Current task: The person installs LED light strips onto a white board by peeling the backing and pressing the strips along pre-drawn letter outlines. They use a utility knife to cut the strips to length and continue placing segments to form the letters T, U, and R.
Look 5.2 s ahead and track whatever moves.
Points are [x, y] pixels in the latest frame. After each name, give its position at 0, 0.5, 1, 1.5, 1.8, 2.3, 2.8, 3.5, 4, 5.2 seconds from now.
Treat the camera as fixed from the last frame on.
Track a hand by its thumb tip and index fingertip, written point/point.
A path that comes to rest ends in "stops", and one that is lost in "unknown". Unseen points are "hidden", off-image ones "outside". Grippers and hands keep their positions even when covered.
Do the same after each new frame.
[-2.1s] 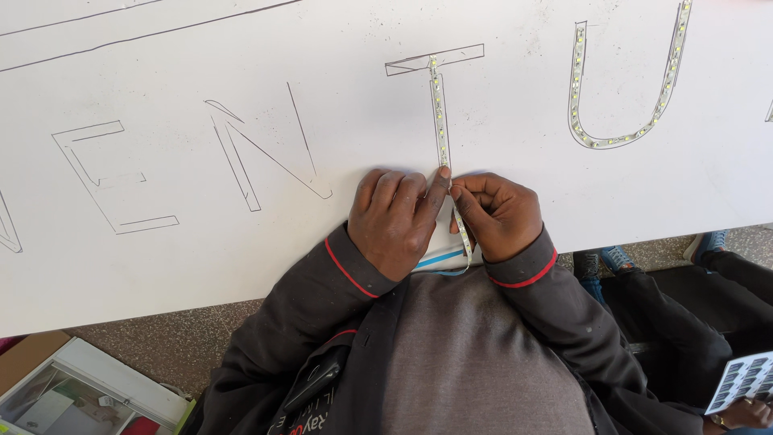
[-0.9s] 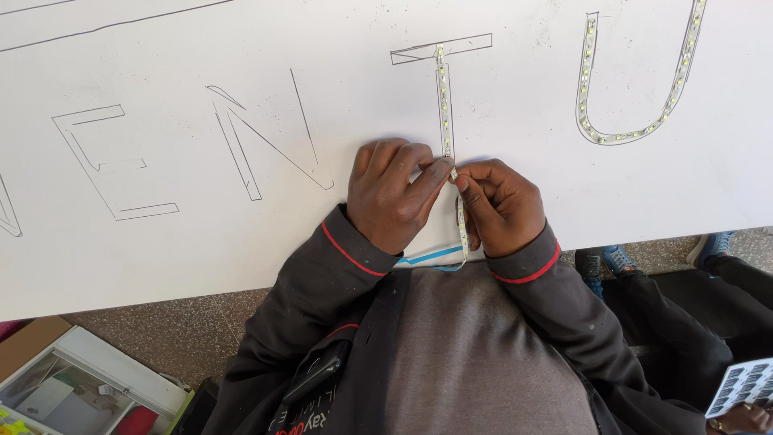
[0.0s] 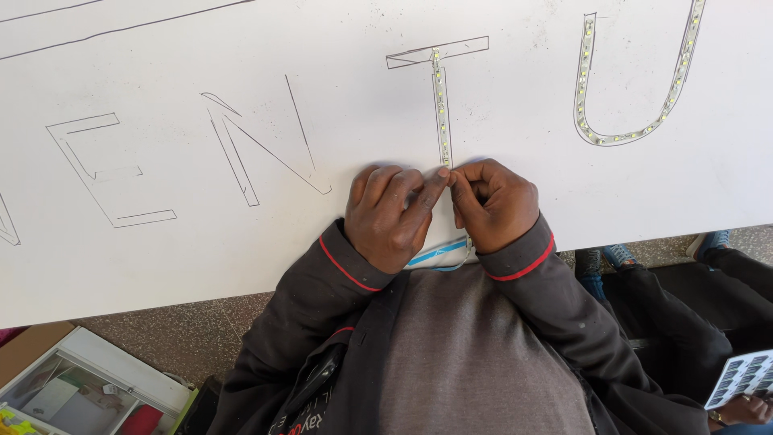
white LED strip with blue backing: [446, 157] [447, 157] [447, 159] [445, 158] [443, 159] [443, 157] [445, 161] [444, 169] [445, 178] [457, 180]
left hand: [433, 185]/[446, 175] [427, 193]/[448, 168] [416, 193]/[445, 165] [414, 195]/[447, 168] [410, 195]/[447, 169] [416, 188]/[446, 164] [414, 197]/[448, 166] [429, 215]/[438, 197] [473, 225]/[455, 239] [434, 166]/[460, 145]
right hand: [451, 171]/[451, 183] [455, 168]/[452, 183] [459, 186]/[454, 196] [453, 185]/[455, 198] [451, 186]/[467, 206] [451, 193]/[463, 212] [449, 202]/[463, 217] [506, 192]/[516, 190] [653, 100]/[650, 106] [465, 220]/[456, 232]

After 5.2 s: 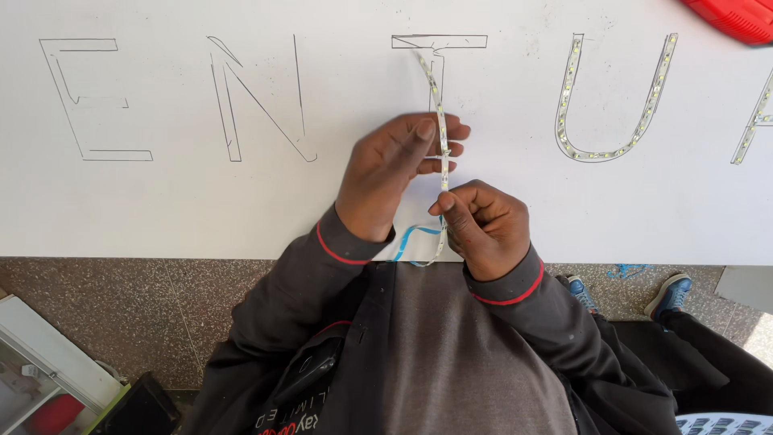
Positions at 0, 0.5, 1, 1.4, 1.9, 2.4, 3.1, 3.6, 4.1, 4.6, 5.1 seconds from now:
white LED strip with blue backing: [444, 155] [431, 147] stops
left hand: [425, 126]/[453, 119] [436, 62]/[436, 55] [403, 72]/[414, 57] [368, 64]/[417, 24] [371, 71]/[437, 30] [380, 77]/[435, 25] [388, 55]/[439, 24] [443, 75]/[435, 29] [431, 135]/[433, 30] [442, 136]/[431, 27] [432, 149]/[433, 27]
right hand: [446, 199]/[435, 212] [424, 198]/[418, 209] [430, 183]/[423, 200] [432, 184]/[425, 203] [428, 186]/[423, 203] [429, 188]/[424, 206] [424, 191]/[421, 207] [425, 190]/[424, 207] [432, 195]/[427, 213] [442, 199]/[438, 217] [426, 198]/[424, 211]

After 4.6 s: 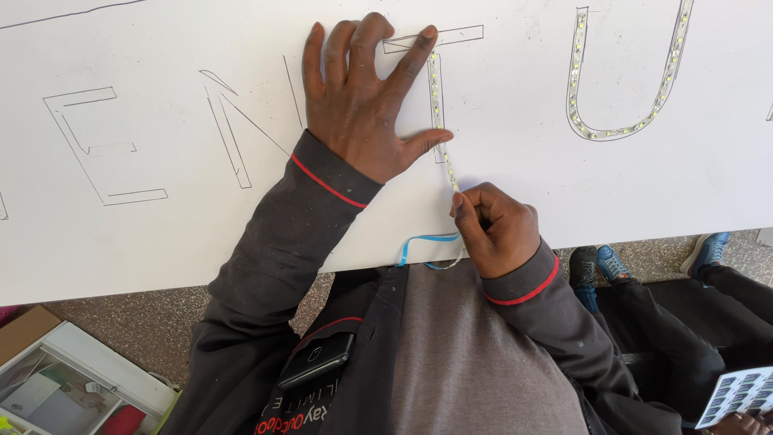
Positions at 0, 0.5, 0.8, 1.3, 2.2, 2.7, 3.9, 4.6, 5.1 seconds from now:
white LED strip with blue backing: [443, 147] [441, 148] [442, 145] [441, 149] [439, 147] [439, 141] [435, 136] stops
left hand: [450, 136]/[426, 30] [441, 149]/[428, 29] [439, 155]/[429, 28] [440, 158]/[440, 73] [417, 161]/[441, 148] [398, 155]/[439, 145] [424, 137]/[435, 130] [422, 138]/[428, 138] [414, 146]/[428, 139]
right hand: [458, 200]/[456, 218] [441, 200]/[441, 211] [444, 200]/[445, 209] [438, 204]/[447, 209] [448, 188]/[469, 187] [452, 176]/[457, 169] [439, 153]/[443, 145] [446, 140]/[444, 145] [442, 141]/[443, 145]

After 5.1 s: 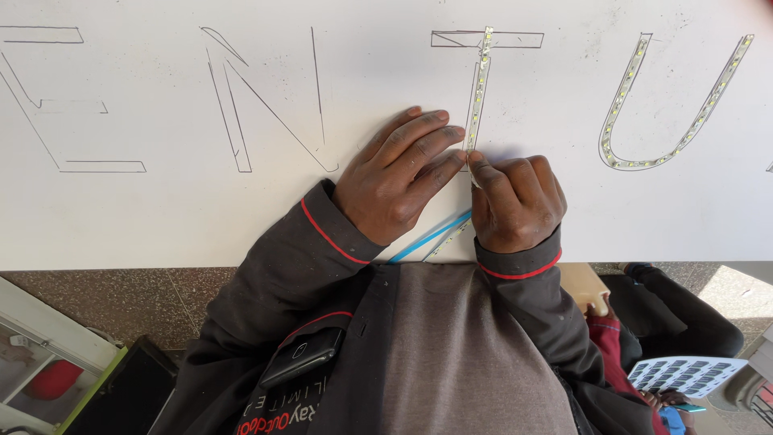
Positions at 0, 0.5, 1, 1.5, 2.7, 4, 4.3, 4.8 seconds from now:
left hand: [451, 162]/[466, 155] [444, 164]/[458, 160] [474, 148]/[456, 157] [466, 143]/[452, 159] [448, 165]/[470, 161] [434, 175]/[471, 158] [427, 167]/[465, 148] [456, 168]/[467, 163]
right hand: [476, 155]/[475, 159] [479, 156]/[478, 159] [478, 152]/[482, 167] [472, 169]/[479, 153] [472, 176]/[471, 167] [473, 184]/[471, 175] [475, 181]/[480, 169] [474, 176]/[481, 174]

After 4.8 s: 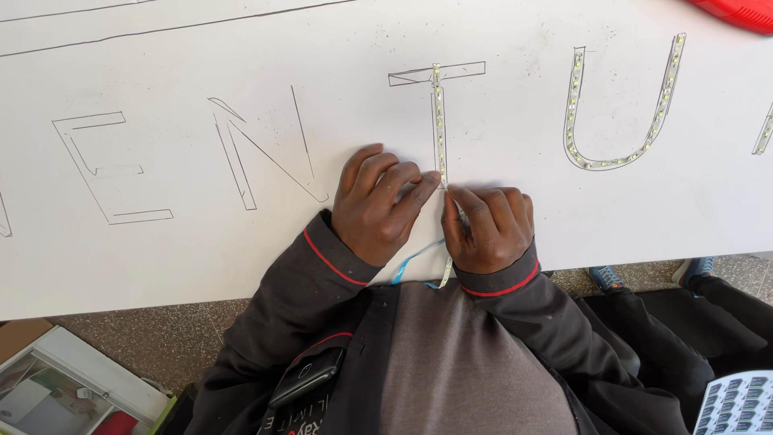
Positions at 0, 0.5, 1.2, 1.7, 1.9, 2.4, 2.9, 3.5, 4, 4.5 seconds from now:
left hand: [429, 184]/[436, 178] [442, 178]/[440, 173] [428, 184]/[436, 185] [426, 195]/[446, 188] [412, 185]/[440, 175] [411, 191]/[442, 174] [427, 193]/[449, 184] [421, 188]/[445, 174] [408, 190]/[446, 183] [409, 194]/[444, 176]
right hand: [448, 190]/[453, 187] [445, 193]/[443, 187] [441, 202]/[449, 184] [443, 207]/[449, 195] stops

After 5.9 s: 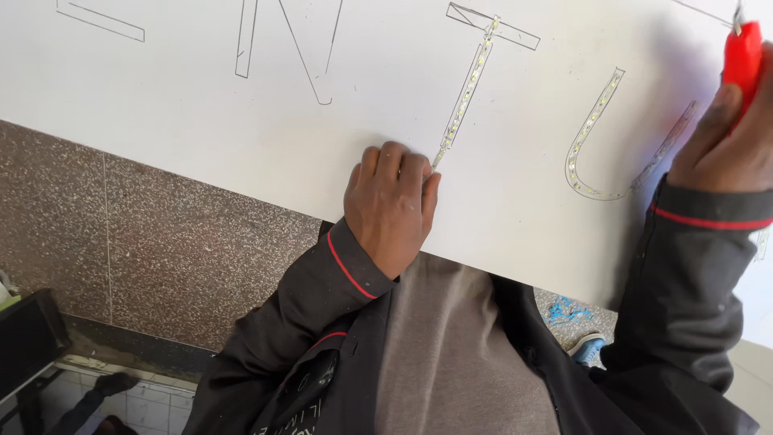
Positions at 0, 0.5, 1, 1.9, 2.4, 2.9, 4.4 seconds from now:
white LED strip with blue backing: [447, 143] [440, 146] [437, 147] [441, 136] [440, 133] [436, 131] [433, 133]
red utility knife: [742, 70] [490, 170] [476, 171] [469, 171] stops
left hand: [430, 174]/[420, 177] [416, 179]/[430, 162] [424, 176]/[432, 162] [435, 175]/[435, 150] [435, 162]/[430, 145] [440, 162]/[421, 149] [394, 154]/[398, 171]
right hand: [729, 95]/[737, 54] [505, 182]/[496, 151] [479, 182]/[485, 159] [482, 176]/[476, 150] [474, 171]/[470, 144] stops

